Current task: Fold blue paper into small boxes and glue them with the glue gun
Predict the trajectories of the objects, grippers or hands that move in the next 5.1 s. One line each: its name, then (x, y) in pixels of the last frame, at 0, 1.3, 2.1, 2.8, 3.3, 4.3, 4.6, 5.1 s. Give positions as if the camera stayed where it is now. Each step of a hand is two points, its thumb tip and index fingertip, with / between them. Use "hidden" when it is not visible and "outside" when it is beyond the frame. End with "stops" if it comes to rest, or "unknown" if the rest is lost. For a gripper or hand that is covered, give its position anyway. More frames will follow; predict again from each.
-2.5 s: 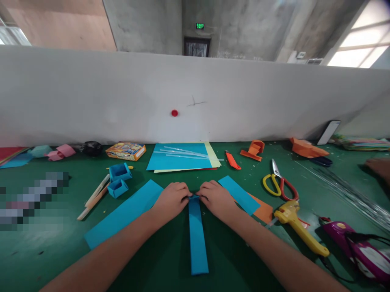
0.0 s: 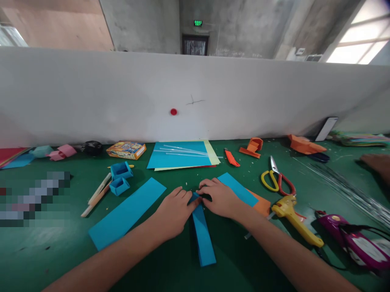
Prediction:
narrow folded blue paper strip: (202, 227) (201, 229) (191, 183) (191, 185) stops
left hand: (184, 215)/(200, 200) (191, 199)/(192, 195) (185, 192)/(189, 197) (188, 200)/(193, 198) (189, 200)/(194, 198) (193, 203)/(193, 203) (193, 207)/(193, 205) (186, 210)/(192, 200)
right hand: (204, 198)/(197, 195) (197, 199)/(198, 194) (199, 196)/(193, 196) (201, 198)/(195, 193) (201, 199)/(196, 196) (199, 200)/(199, 198) (198, 201)/(200, 201) (197, 203)/(196, 200)

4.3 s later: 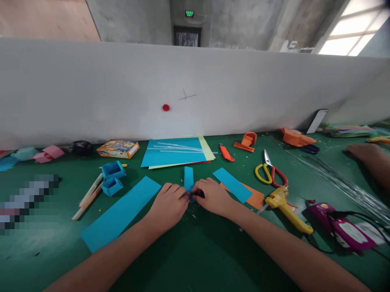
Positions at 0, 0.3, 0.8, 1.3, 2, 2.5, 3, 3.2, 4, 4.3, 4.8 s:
narrow folded blue paper strip: (189, 182) (189, 182) (189, 182) (188, 180) (187, 180) (191, 203) (190, 220) stops
left hand: (188, 199)/(189, 199) (188, 203)/(188, 202) (181, 207)/(188, 196) (185, 204)/(189, 198) (184, 205)/(186, 199) (192, 200)/(189, 203) (188, 195)/(186, 197) (187, 197)/(186, 197) (187, 200)/(186, 203) (187, 209)/(187, 206) (186, 204)/(189, 203)
right hand: (194, 197)/(194, 194) (193, 198)/(195, 197) (192, 199)/(191, 196) (192, 203)/(192, 197) (192, 198)/(193, 197) (194, 199)/(191, 196) (194, 197)/(193, 194) (193, 198)/(191, 193) (195, 202)/(194, 199) (193, 205)/(193, 200) (193, 206)/(194, 199)

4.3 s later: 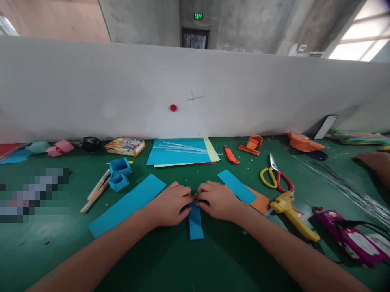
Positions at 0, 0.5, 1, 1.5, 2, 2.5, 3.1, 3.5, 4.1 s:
narrow folded blue paper strip: (195, 221) (195, 218) (194, 217) (193, 218) (191, 183) (189, 191) stops
left hand: (191, 208)/(191, 206) (189, 203)/(193, 202) (190, 207)/(191, 197) (188, 206)/(192, 199) (185, 192)/(193, 195) (188, 202)/(192, 202) (188, 201)/(189, 202) (187, 200)/(190, 195) (191, 206)/(190, 198)
right hand: (197, 204)/(197, 200) (197, 206)/(197, 198) (197, 206)/(197, 197) (196, 204)/(196, 199) (200, 194)/(195, 198) (200, 200)/(195, 200) (197, 199)/(189, 193) (197, 198)/(192, 194) (197, 199)/(194, 197)

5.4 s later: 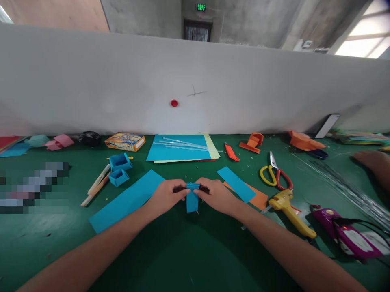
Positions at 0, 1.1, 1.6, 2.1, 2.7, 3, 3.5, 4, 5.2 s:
narrow folded blue paper strip: (192, 197) (190, 200) (188, 200) (188, 199) (190, 198) (190, 189) (193, 184) (192, 189) (186, 190)
left hand: (190, 190)/(187, 195) (186, 194)/(188, 193) (183, 198)/(190, 191) (183, 198)/(187, 198) (182, 198)/(187, 196) (184, 189)/(190, 183) (189, 192)/(192, 185) (189, 195)/(191, 193) (186, 192)/(186, 191)
right hand: (195, 190)/(196, 191) (193, 197)/(192, 193) (194, 197)/(193, 196) (191, 200)/(192, 199) (196, 195)/(190, 193) (197, 189)/(193, 187) (200, 184)/(195, 188) (200, 191)/(195, 191) (191, 186)/(189, 186)

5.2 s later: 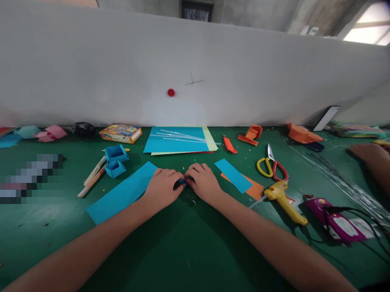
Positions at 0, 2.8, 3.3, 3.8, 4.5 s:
narrow folded blue paper strip: (183, 182) (190, 190) (196, 182) (194, 192) (194, 186)
right hand: (188, 178)/(185, 177) (187, 196)/(186, 186) (198, 176)/(190, 173) (194, 182)/(187, 187) (194, 177)/(193, 174)

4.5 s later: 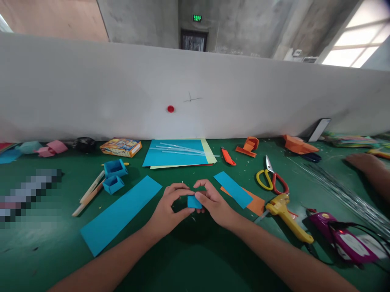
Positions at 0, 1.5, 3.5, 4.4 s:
narrow folded blue paper strip: (194, 202) (183, 208) (179, 197) (189, 207)
yellow hot glue gun: (284, 213) (284, 213) hidden (244, 204)
left hand: (194, 208)/(195, 194) (189, 205)/(197, 199) (184, 199)/(180, 194) (196, 215)/(190, 208)
right hand: (195, 192)/(194, 189) (187, 210)/(182, 207) unknown

